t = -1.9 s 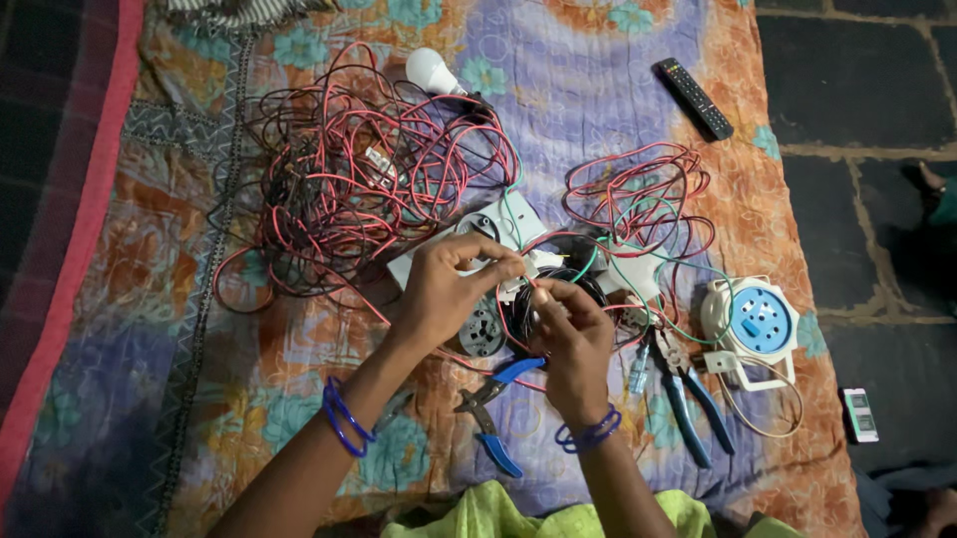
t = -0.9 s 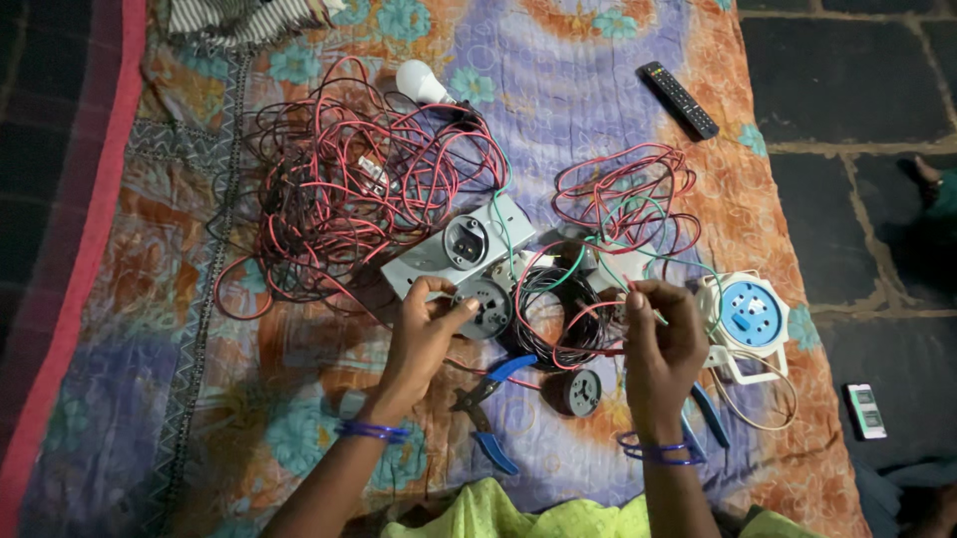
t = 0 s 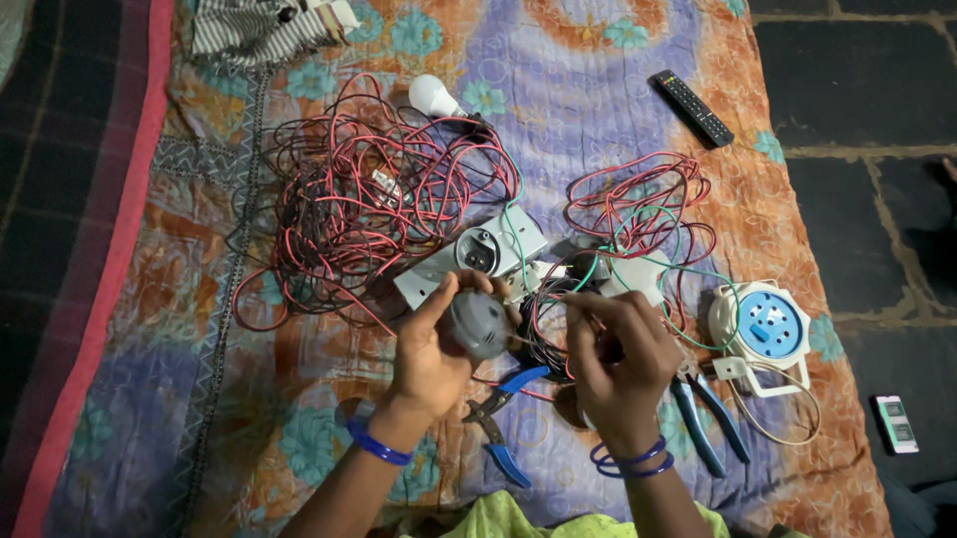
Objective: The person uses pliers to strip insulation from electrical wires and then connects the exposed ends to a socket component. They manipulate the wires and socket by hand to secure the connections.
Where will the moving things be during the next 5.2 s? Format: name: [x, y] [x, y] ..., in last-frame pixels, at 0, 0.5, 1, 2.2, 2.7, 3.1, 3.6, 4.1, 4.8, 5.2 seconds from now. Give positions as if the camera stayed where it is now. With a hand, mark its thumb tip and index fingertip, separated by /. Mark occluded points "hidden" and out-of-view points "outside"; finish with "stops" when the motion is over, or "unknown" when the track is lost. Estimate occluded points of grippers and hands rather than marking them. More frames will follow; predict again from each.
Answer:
grey round socket: [478, 323] [474, 331] [494, 334] [505, 311] [483, 307] [485, 308] [493, 311] [515, 308] [536, 312] [540, 339]
red and black twin wire: [565, 299] [548, 318] [533, 312] [540, 280] [542, 320] [534, 333] [535, 335] [540, 324] [516, 292] [531, 311]
left hand: [444, 277]/[481, 286] [450, 275]/[492, 284] [462, 271]/[518, 280] [490, 316]/[501, 296] [463, 291]/[496, 277] [469, 292]/[504, 278] [479, 295]/[517, 279] [475, 292]/[524, 277] [515, 309]/[521, 295] [521, 308]/[527, 291]
right hand: [577, 309]/[577, 299] [555, 321]/[567, 321] [536, 315]/[550, 312] [538, 289]/[555, 285] [557, 335]/[565, 333] [549, 348]/[563, 349] [547, 354]/[563, 347] [542, 339]/[550, 330] [552, 351]/[585, 283] [510, 374]/[557, 300]

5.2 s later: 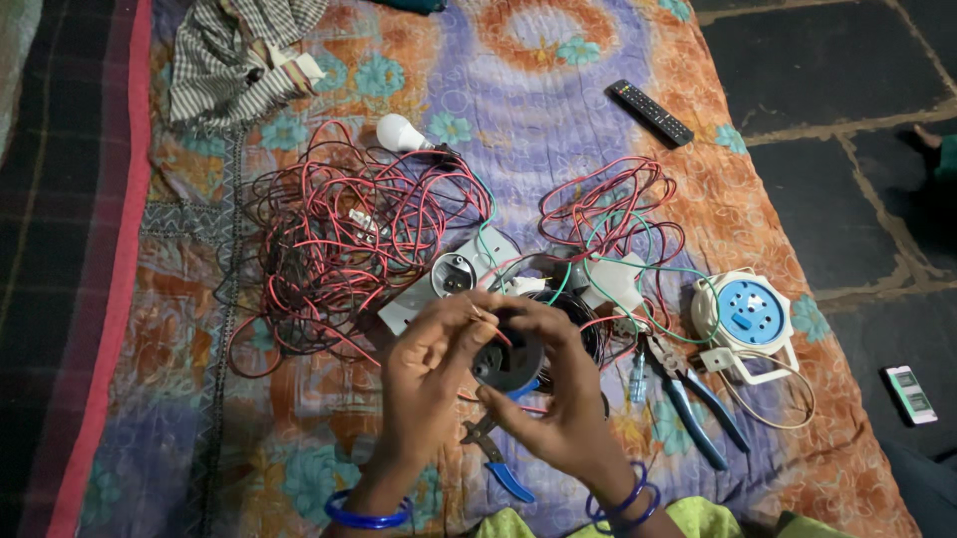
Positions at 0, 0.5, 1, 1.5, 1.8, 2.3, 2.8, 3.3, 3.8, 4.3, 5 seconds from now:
grey round socket: [507, 356] [499, 348] [505, 356] [497, 366] [503, 365] [502, 394] [511, 375] [513, 366] [514, 356] [516, 346] [518, 342]
red and black twin wire: [495, 330] [486, 323] [510, 311] [510, 315] [529, 310] [500, 312] [487, 299] [485, 295] [490, 284] [494, 278] [488, 273]
left hand: [484, 328]/[489, 311] [456, 300]/[465, 290] [481, 279]/[495, 275] [501, 316]/[511, 302] [487, 317]/[496, 309] [466, 332]/[474, 327] [474, 307]/[473, 298] [469, 288]/[478, 289] [470, 283]/[477, 283] [479, 280]/[483, 277] [478, 260]/[478, 258]
right hand: [480, 393]/[516, 317] [489, 391]/[517, 328] [509, 349]/[513, 333] [507, 348]/[503, 332] [526, 328]/[522, 313] [502, 339]/[499, 310] [498, 308]/[491, 303] [495, 308]/[493, 303] [500, 297]/[502, 295] [500, 290]/[497, 287] [491, 276]/[501, 271]

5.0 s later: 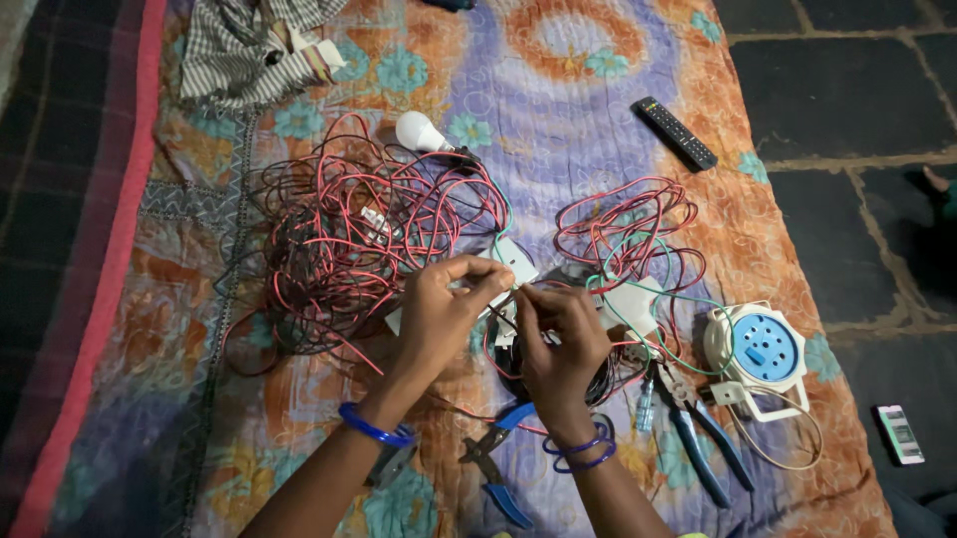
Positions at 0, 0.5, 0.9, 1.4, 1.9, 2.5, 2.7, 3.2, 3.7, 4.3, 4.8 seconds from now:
grey round socket: [542, 365] [544, 362] [545, 358] [545, 353] [545, 348] [538, 351] [535, 352] [529, 355] [511, 356] [467, 358] [469, 371]
red and black twin wire: [516, 291] [528, 283] [522, 273] [528, 271] [526, 288] [524, 277] [523, 277] [526, 268] [536, 282] [528, 282] [532, 291]
left hand: [506, 276]/[504, 274] [523, 280]/[524, 274] [515, 256]/[517, 256] [521, 264]/[522, 261] [502, 246]/[507, 240] [513, 255]/[509, 255] [510, 257]/[509, 266] [512, 256]/[516, 248] [526, 289]/[532, 289] [512, 291]/[525, 293] [508, 296]/[521, 307]
right hand: [520, 295]/[531, 291] [544, 284]/[536, 292] [528, 277]/[541, 281] [533, 277]/[533, 277] [538, 277]/[542, 273] [527, 285]/[540, 284] [528, 284]/[541, 284] [544, 269]/[531, 273] [563, 257]/[566, 234] [539, 299]/[531, 272] [562, 294]/[534, 276]

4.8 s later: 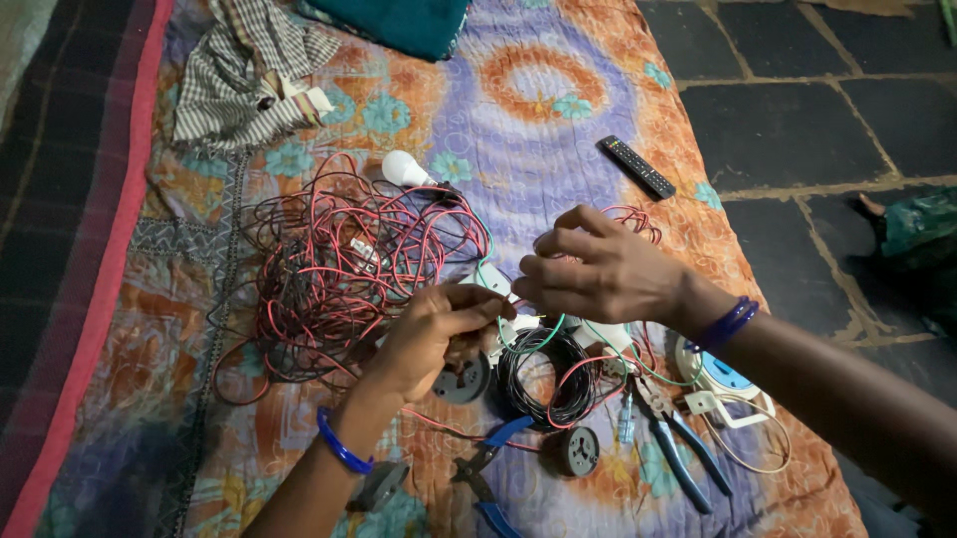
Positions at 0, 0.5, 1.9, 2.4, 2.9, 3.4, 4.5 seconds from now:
red and black twin wire: [514, 300] [515, 303] [510, 303] [518, 296] [512, 307] [509, 300] [507, 345]
left hand: [493, 307]/[505, 317] [492, 317]/[502, 305] [489, 314]/[494, 307] [489, 313]/[493, 304] [495, 321]/[506, 317] [494, 303]/[501, 297] [432, 293]/[428, 279]
right hand: [541, 300]/[516, 285] [531, 299]/[551, 308] [535, 318]/[520, 291] [538, 294]/[534, 304] [532, 309]/[515, 296] [537, 293]/[521, 290] [514, 361]/[509, 357]

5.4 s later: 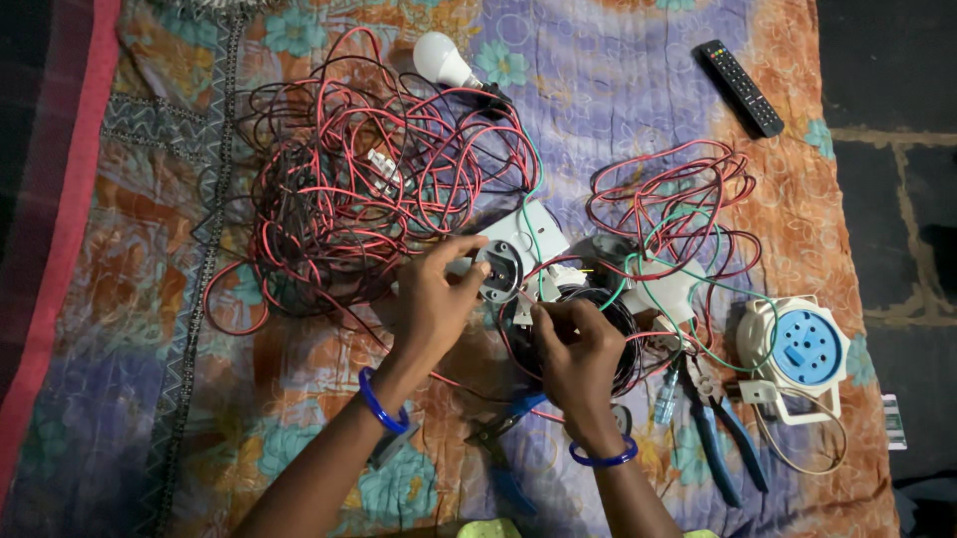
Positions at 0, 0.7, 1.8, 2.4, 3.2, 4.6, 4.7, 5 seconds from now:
grey round socket: hidden hidden [561, 389] [564, 400] [563, 409] hidden hidden hidden
black round socket base with grey rim: [498, 271] [513, 278] [522, 285] [524, 292] [535, 309] [697, 236] [707, 243] [757, 256]
red and black twin wire: [529, 299] [529, 305] [531, 305] [537, 294] [555, 288] [674, 293] [684, 298] [710, 302]
left hand: [486, 265]/[485, 239] [490, 272]/[519, 255] [500, 278]/[524, 261] [499, 280]/[527, 261] [505, 326]/[543, 271] [577, 196]/[608, 168] [584, 203]/[616, 171] [610, 203]/[648, 168]
right hand: [538, 308]/[545, 309] [536, 310]/[544, 309] [542, 307]/[543, 314] [535, 306]/[543, 299] [565, 291]/[553, 309] [686, 297]/[691, 279] [693, 303]/[701, 287] [721, 307]/[731, 294]

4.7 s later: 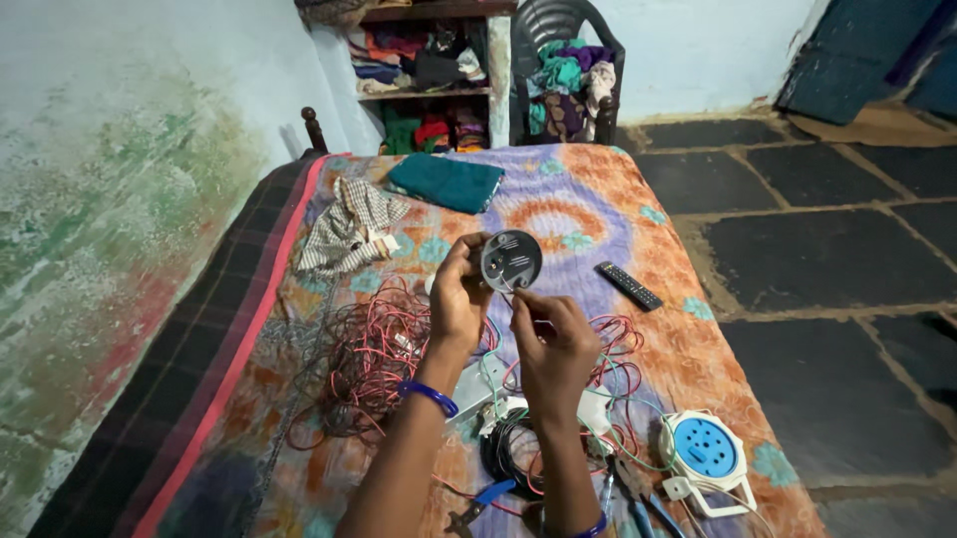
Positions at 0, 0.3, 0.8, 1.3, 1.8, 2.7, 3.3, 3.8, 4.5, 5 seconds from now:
grey round socket: hidden hidden hidden hidden hidden [523, 348] [527, 325] [524, 316] [523, 299] [515, 319]
black round socket base with grey rim: [510, 260] [521, 256] [517, 247] [520, 229] [528, 215] [517, 207] [480, 284] [483, 281] [470, 271] [482, 277]
red and black twin wire: [511, 297] [515, 292] [511, 284] [514, 264] [518, 246] [511, 255] [521, 234] [518, 229] stops
left hand: [469, 260]/[486, 238] [477, 255]/[496, 232] [471, 245]/[489, 224] [472, 226]/[489, 207] [479, 215]/[497, 191] [462, 196]/[484, 188] [515, 226]/[510, 232] [509, 220]/[507, 221] [486, 209]/[490, 208] [502, 220]/[505, 218]
right hand: [517, 299]/[521, 290] [522, 294]/[527, 286] [521, 287]/[523, 280] [522, 269]/[524, 262] [525, 250]/[526, 248] [517, 245]/[523, 230] [522, 236]/[529, 231] [516, 234]/[522, 230] [528, 223]/[524, 220] [519, 226]/[511, 231]

